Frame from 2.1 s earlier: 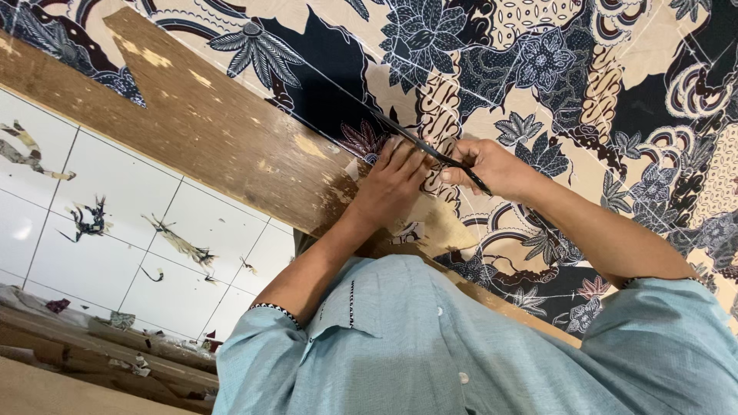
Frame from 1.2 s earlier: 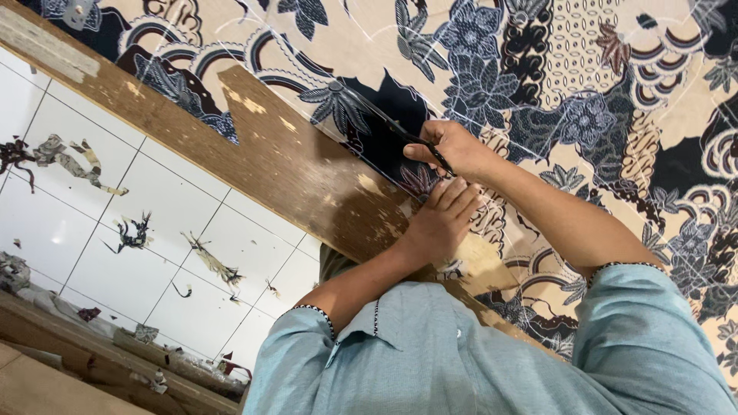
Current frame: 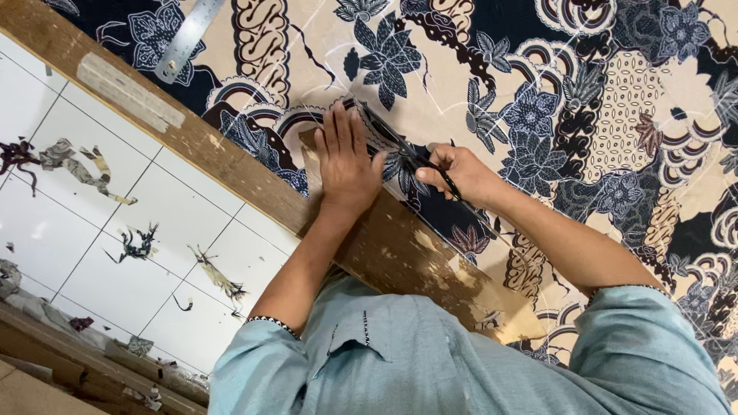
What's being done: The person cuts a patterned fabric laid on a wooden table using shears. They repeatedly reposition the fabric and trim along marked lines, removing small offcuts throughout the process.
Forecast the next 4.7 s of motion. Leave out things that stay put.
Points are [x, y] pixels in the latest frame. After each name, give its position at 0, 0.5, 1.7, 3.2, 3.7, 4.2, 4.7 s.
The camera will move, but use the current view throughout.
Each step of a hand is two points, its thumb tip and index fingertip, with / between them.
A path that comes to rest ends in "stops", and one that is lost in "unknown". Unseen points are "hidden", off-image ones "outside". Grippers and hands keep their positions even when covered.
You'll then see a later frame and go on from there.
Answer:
black tailor's shears: [406, 149] [403, 143] [401, 96] [366, 61] [439, 186] [439, 276] [444, 277]
batik strip with leaf motifs: [424, 198] [426, 198] [421, 182] [421, 177] [420, 191] stops
left hand: [386, 150]/[350, 109] [387, 154]/[348, 115] [386, 154]/[348, 117] [385, 154]/[350, 115] [383, 159]/[353, 117] [389, 157]/[360, 120] [378, 167]/[346, 132]
right hand: [416, 173]/[436, 178] [409, 160]/[428, 163] [424, 115]/[439, 111] [390, 76]/[409, 45] [439, 217]/[450, 207] [443, 311]/[459, 305] [466, 319]/[468, 295]

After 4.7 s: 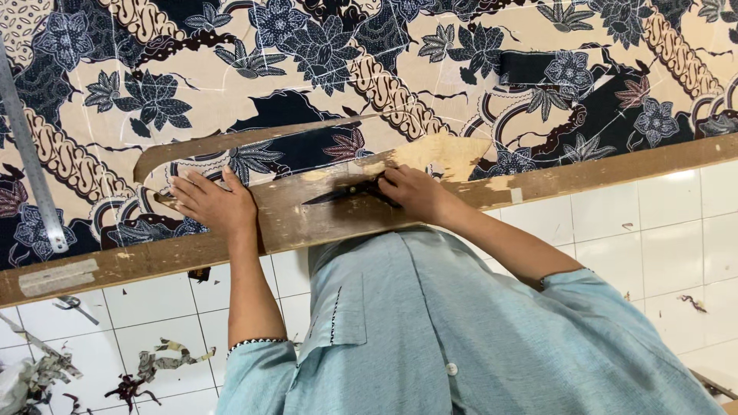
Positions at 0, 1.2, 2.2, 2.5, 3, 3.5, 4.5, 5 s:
batik strip with leaf motifs: [288, 152] [296, 154] [265, 111] [264, 114] [261, 115] [256, 111] [284, 178] [274, 182]
left hand: [226, 170]/[185, 172] [170, 194]/[138, 182] [111, 129]/[98, 118] [111, 130]/[109, 131] [116, 139]/[109, 141] [114, 136]/[104, 139] [130, 205]/[131, 203] [120, 178]/[111, 167]
right hand: [403, 200]/[383, 183] [423, 138]/[428, 140] [388, 97]/[393, 88] [390, 98]/[395, 91] [395, 99]/[405, 93] [399, 70]/[402, 68] [411, 159]/[412, 149] [392, 207]/[380, 187]

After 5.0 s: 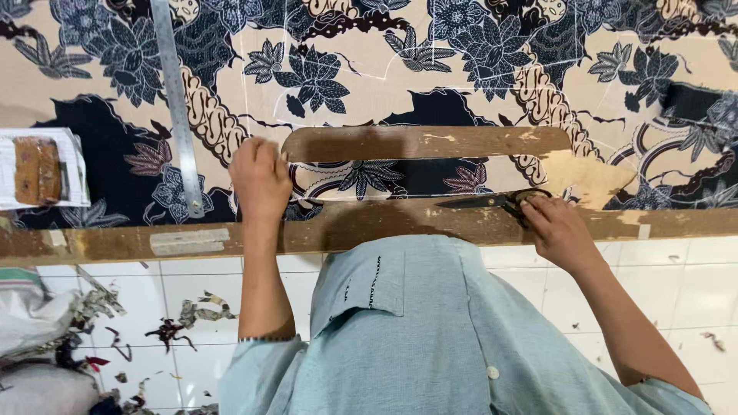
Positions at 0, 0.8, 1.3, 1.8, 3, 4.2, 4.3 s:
black tailor's shears: [500, 201] [500, 196] [376, 143] [359, 135] [344, 140] [568, 189] [566, 186]
left hand: [281, 157]/[276, 146] [278, 136]/[277, 126] [277, 133]/[274, 127] [283, 130]/[274, 125] [283, 135]/[277, 127] [483, 126]/[489, 109] [505, 136]/[519, 120]
right hand: [531, 226]/[524, 205] [531, 228]/[544, 221] [390, 157]/[406, 155] [375, 148]/[385, 145] [355, 157]/[370, 153] [576, 206]/[566, 218] [579, 203]/[567, 213]

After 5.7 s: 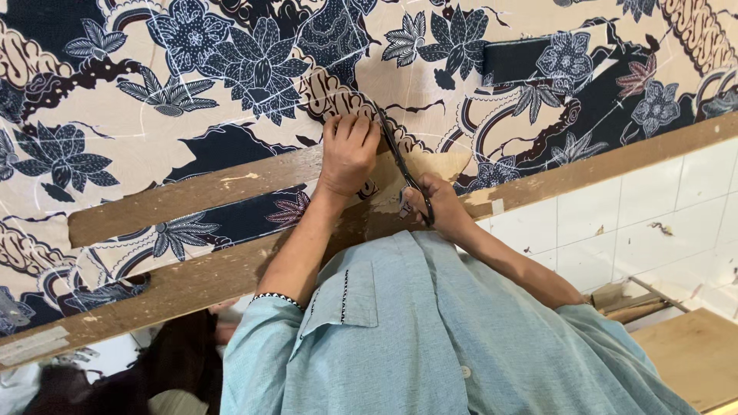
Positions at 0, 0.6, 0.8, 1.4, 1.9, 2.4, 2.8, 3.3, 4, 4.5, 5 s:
black tailor's shears: [404, 168] [408, 147] [415, 144] [428, 111] [422, 89] [388, 86] [434, 88] [435, 101] [429, 101] [431, 73] [387, 82]
left hand: [373, 137]/[376, 123] [378, 134]/[372, 119] [379, 136]/[372, 119] [384, 143]/[371, 120] [382, 139]/[370, 121] [385, 145]/[372, 122] [377, 144]/[369, 132] [382, 144]/[376, 133] [384, 142]/[380, 134] [364, 128]/[350, 109] [362, 131]/[353, 116]
right hand: [406, 191]/[415, 200] [420, 177]/[426, 179] [430, 168]/[439, 173] [449, 132]/[463, 129] [443, 104]/[452, 94] [418, 98]/[432, 80] [472, 93]/[476, 78] [465, 114]/[468, 93] [458, 113]/[467, 94] [460, 91]/[470, 74] [416, 98]/[426, 79]

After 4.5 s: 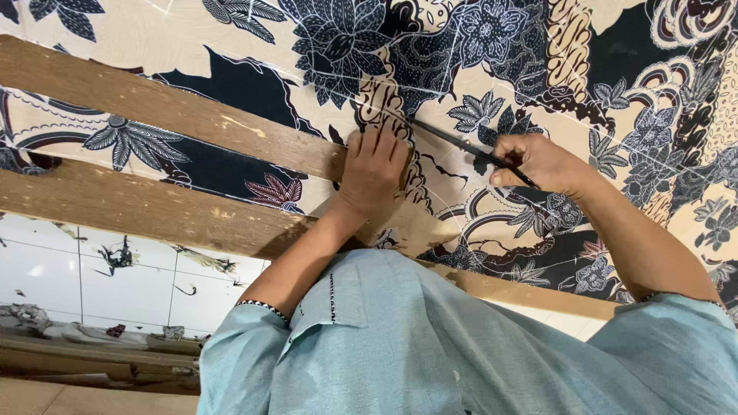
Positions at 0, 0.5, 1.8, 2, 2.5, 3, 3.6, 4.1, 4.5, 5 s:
black tailor's shears: [475, 151] [439, 135] [358, 100] [340, 95] [318, 89] [318, 88] [267, 67] [212, 48] [155, 26] [116, 8]
beige and navy batik strip: hidden hidden [249, 92] [242, 88] [235, 89] [217, 85] [217, 83] [213, 81] [228, 81] [224, 82]
left hand: [400, 165]/[400, 140] [395, 165]/[396, 147] [395, 167]/[394, 155] [396, 165]/[393, 157] [395, 168]/[394, 164] [306, 136]/[306, 102] [306, 139]/[308, 98] [306, 137]/[308, 98] [318, 145]/[323, 99] [303, 145]/[318, 100]
right hand: [490, 183]/[504, 174] [455, 166]/[472, 156] [379, 129]/[399, 126] [359, 121]/[379, 120] [336, 113]/[359, 112] [335, 114]/[360, 114] [289, 98]/[316, 93] [228, 78]/[260, 74] [174, 59]/[212, 61] [131, 43]/[175, 42]

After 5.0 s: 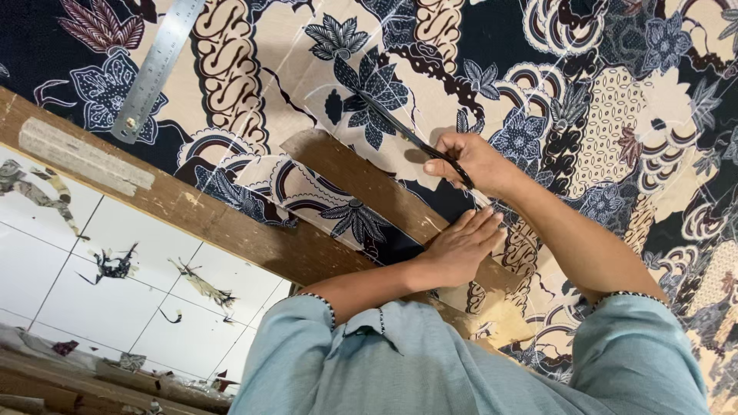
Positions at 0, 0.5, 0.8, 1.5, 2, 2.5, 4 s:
black tailor's shears: [415, 139] [411, 135] [410, 130] [413, 88] [395, 61] [377, 59] hidden
beige and navy batik strip: [420, 186] [421, 185] [423, 182] [422, 178] [418, 169] [418, 166] [422, 205]
left hand: [480, 252]/[505, 226] [402, 168]/[375, 126] [404, 172]/[375, 130] [404, 169]/[377, 134] [404, 168]/[378, 138] [402, 164]/[377, 138] [373, 178]/[360, 146]
right hand: [424, 168]/[441, 169] [424, 166]/[438, 165] [425, 159]/[438, 157] [440, 111]/[453, 97] [431, 78]/[446, 50] [417, 68]/[433, 34] [430, 286]/[465, 245]

